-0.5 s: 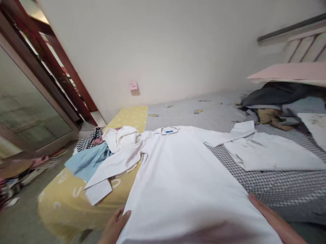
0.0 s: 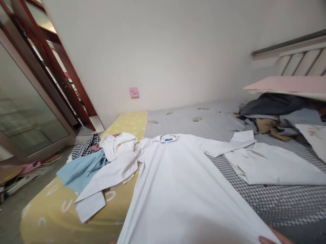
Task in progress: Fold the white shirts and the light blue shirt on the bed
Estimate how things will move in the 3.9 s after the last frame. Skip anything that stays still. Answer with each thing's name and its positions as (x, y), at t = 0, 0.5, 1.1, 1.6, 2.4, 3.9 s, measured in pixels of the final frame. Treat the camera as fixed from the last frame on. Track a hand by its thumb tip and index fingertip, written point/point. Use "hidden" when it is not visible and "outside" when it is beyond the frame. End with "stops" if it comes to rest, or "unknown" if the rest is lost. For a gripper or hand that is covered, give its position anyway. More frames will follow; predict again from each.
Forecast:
white long-sleeved shirt with blue label: (178, 184) (172, 175) stops

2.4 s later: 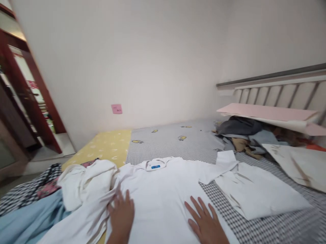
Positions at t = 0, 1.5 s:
left hand: (128, 202)/(128, 192) (133, 195)/(132, 185)
right hand: (192, 221)/(186, 205) (168, 169)/(164, 167)

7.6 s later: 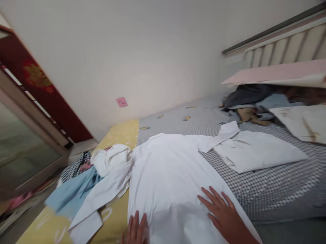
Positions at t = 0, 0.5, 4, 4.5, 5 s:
white long-sleeved shirt with blue label: (173, 183) (172, 214) (174, 187) (174, 187) (170, 186)
right hand: (213, 212)/(198, 198) (234, 232)/(235, 221) (190, 189)/(186, 178) unknown

